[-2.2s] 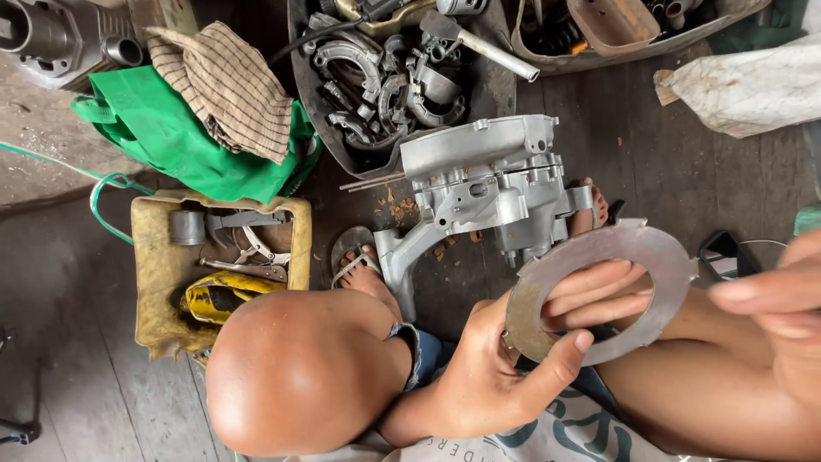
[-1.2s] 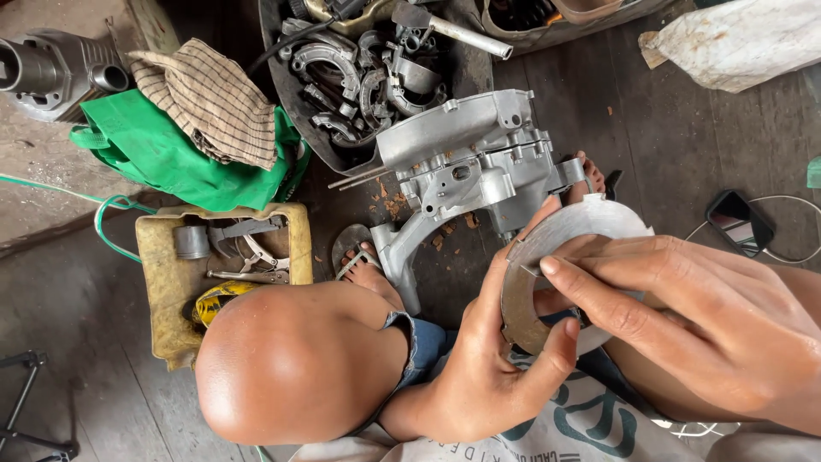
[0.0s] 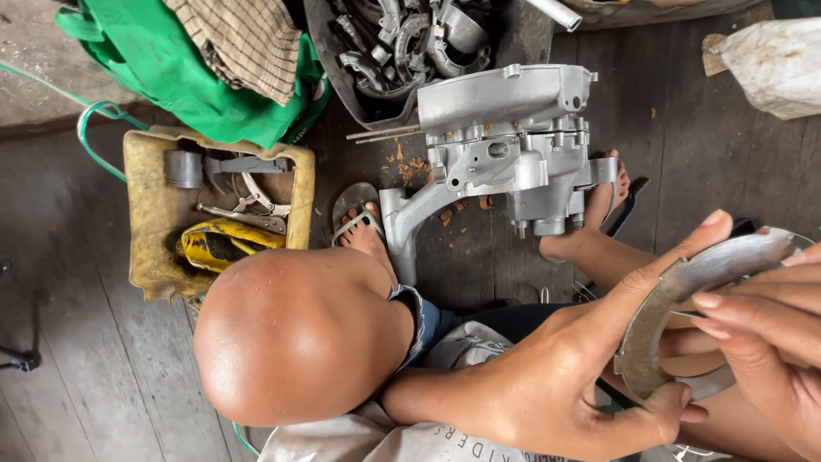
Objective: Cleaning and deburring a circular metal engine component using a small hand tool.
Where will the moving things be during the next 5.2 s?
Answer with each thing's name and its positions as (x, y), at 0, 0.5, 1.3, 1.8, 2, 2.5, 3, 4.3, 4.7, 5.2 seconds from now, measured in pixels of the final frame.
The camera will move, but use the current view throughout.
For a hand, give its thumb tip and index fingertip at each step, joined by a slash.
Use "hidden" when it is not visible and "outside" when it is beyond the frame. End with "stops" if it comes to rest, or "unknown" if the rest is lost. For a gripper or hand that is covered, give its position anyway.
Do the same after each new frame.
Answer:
flat metal clutch ring with tabs: (716, 317) (712, 322) (671, 297) (650, 295) (655, 298) (663, 299) (668, 305) (682, 309) stops
small thin metal scraper blade: (686, 314) (676, 303) (640, 300) (624, 284) (617, 283) (628, 270) (617, 290) (627, 300) (614, 306) (625, 287)
left hand: (671, 409)/(706, 234) (664, 396)/(711, 236) (640, 366)/(674, 223) (630, 360)/(653, 218) (634, 361)/(653, 214) (642, 359)/(669, 221) (637, 361)/(674, 220) (642, 372)/(683, 222) (651, 370)/(676, 208) (652, 371)/(679, 208)
right hand: (714, 324)/(710, 309) (699, 329)/(700, 311) (654, 300)/(669, 284) (638, 324)/(647, 287) (637, 328)/(647, 287) (645, 320)/(654, 282) (634, 339)/(651, 296) (631, 347)/(655, 303) (634, 349)/(646, 301) (639, 338)/(656, 294)

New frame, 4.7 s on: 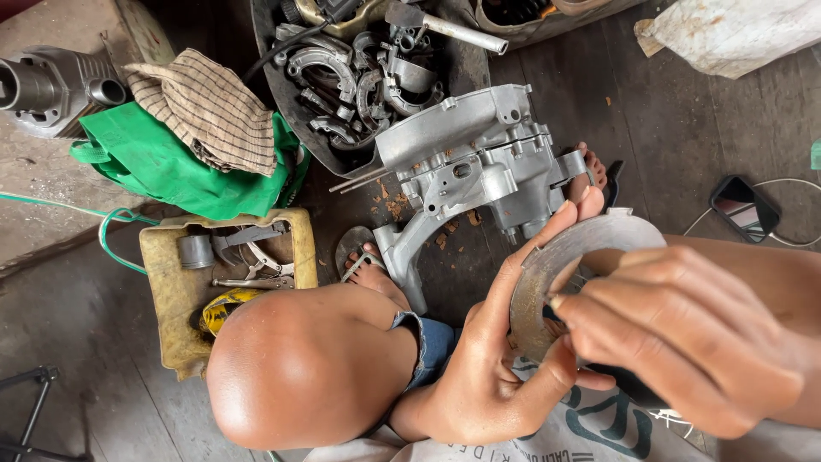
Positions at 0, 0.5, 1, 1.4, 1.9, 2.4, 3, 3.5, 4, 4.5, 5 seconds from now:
flat metal clutch ring with tabs: (589, 289) (585, 290) (585, 293) (582, 295) (592, 298) (590, 296) (595, 305) stops
small thin metal scraper blade: (546, 302) (550, 283) (544, 291) (543, 295) (549, 305) (563, 285) (548, 321) (545, 316) (554, 294) (553, 297) (553, 300)
left hand: (579, 352)/(562, 208) (578, 354)/(564, 209) (578, 353)/(564, 211) (581, 351)/(561, 214) (583, 363)/(575, 219) (583, 358)/(576, 215) (580, 368)/(583, 224) (578, 370)/(580, 226) (550, 355)/(572, 223) (548, 352)/(576, 224) (555, 350)/(578, 227)
right hand: (575, 337)/(568, 292) (575, 326)/(571, 285) (568, 332)/(573, 295) (568, 338)/(568, 295) (575, 353)/(576, 311) (574, 336)/(579, 302) (580, 368)/(579, 328) (580, 370)/(579, 330) (578, 344)/(578, 304) (563, 356)/(566, 322) (570, 342)/(572, 307)

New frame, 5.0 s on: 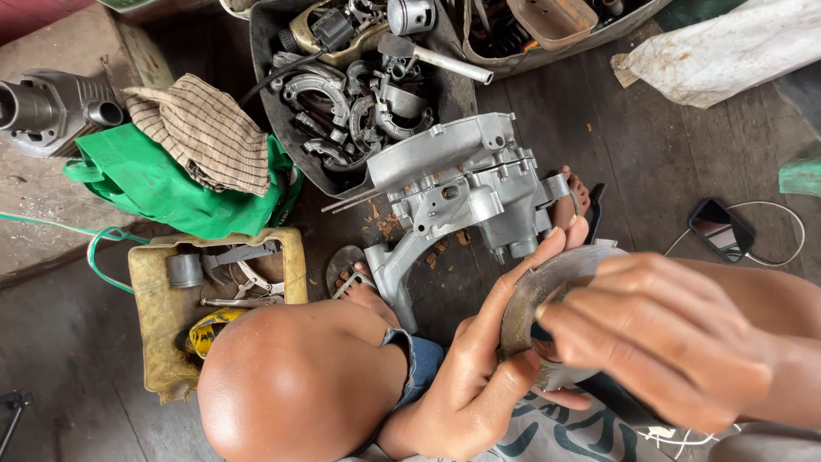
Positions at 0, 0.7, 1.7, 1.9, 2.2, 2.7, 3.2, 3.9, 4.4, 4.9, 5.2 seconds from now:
right hand: (552, 350)/(553, 315) (553, 352)/(554, 319) (551, 333)/(551, 307) (547, 335)/(547, 303) (548, 336)/(549, 304) (550, 340)/(548, 306) (551, 338)/(548, 305) (548, 345)/(552, 313) (548, 349)/(552, 312) (543, 342)/(551, 312) (541, 356)/(547, 322)

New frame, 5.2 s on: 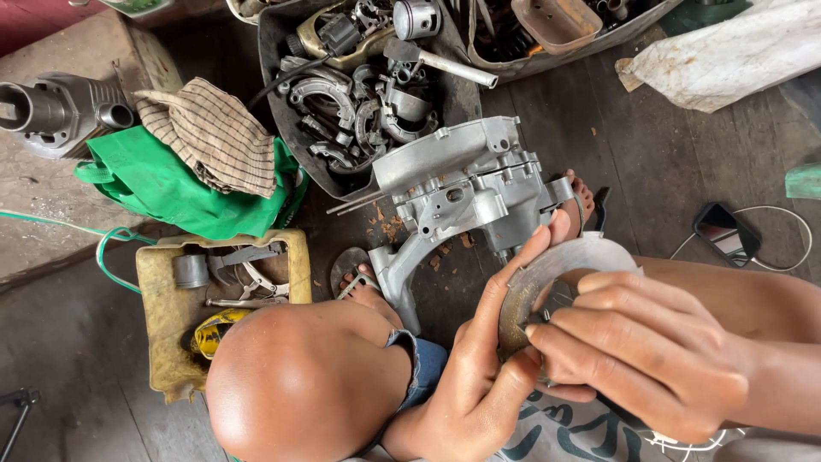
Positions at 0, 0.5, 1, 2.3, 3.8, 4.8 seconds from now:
left hand: (535, 355)/(542, 231) (532, 359)/(539, 234) (533, 360)/(546, 232) (521, 374)/(549, 240) (524, 356)/(545, 231) (524, 366)/(546, 231)
right hand: (541, 357)/(546, 323) (537, 354)/(545, 324) (543, 344)/(546, 314) (540, 340)/(547, 315) (539, 326)/(546, 304) (540, 322)/(549, 303)

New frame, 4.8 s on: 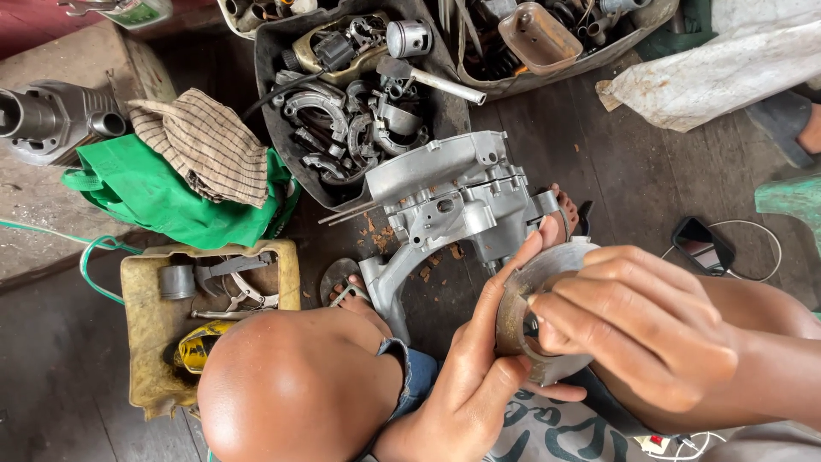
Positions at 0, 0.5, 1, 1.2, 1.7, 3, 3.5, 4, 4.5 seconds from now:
flat metal clutch ring with tabs: (555, 313) (560, 313) (563, 313) (568, 314) (556, 316) (572, 348) (567, 333) (555, 333) (553, 332)
small thin metal scraper blade: (525, 299) (529, 298) (523, 317) hidden hidden (711, 180) (628, 244) (529, 321) hidden
left hand: (516, 368)/(537, 238) (523, 367)/(540, 237) (524, 360)/(540, 237) (525, 368)/(543, 239) (520, 365)/(538, 234) (514, 393)/(554, 283) (518, 382)/(529, 264) (518, 383)/(530, 262) (516, 394)/(533, 268)
right hand: (531, 326)/(540, 307) (535, 332)/(539, 310) (535, 342)/(546, 320) (536, 349)/(538, 322) (528, 328)/(531, 312) (721, 174)/(705, 151) (666, 289)/(663, 267) (556, 366)/(539, 328) (545, 391)/(521, 376)

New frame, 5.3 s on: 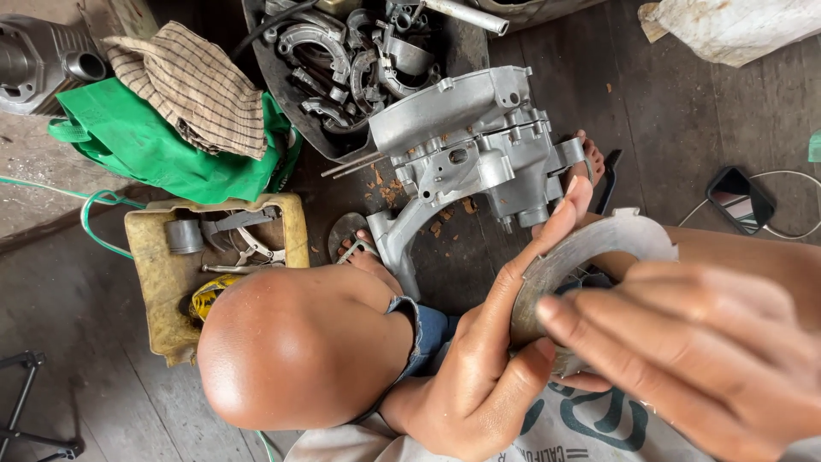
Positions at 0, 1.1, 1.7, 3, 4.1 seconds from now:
flat metal clutch ring with tabs: (593, 290) (589, 285) (592, 291) (586, 278) (573, 292)
left hand: (545, 344)/(566, 216) (552, 343)/(566, 213) (542, 349)/(554, 213) (550, 340)/(562, 208) (535, 349)/(547, 220)
right hand: (570, 347)/(544, 315) (573, 319)/(556, 300) (577, 311)/(563, 286) (564, 326)/(550, 302) (556, 323)/(546, 310)

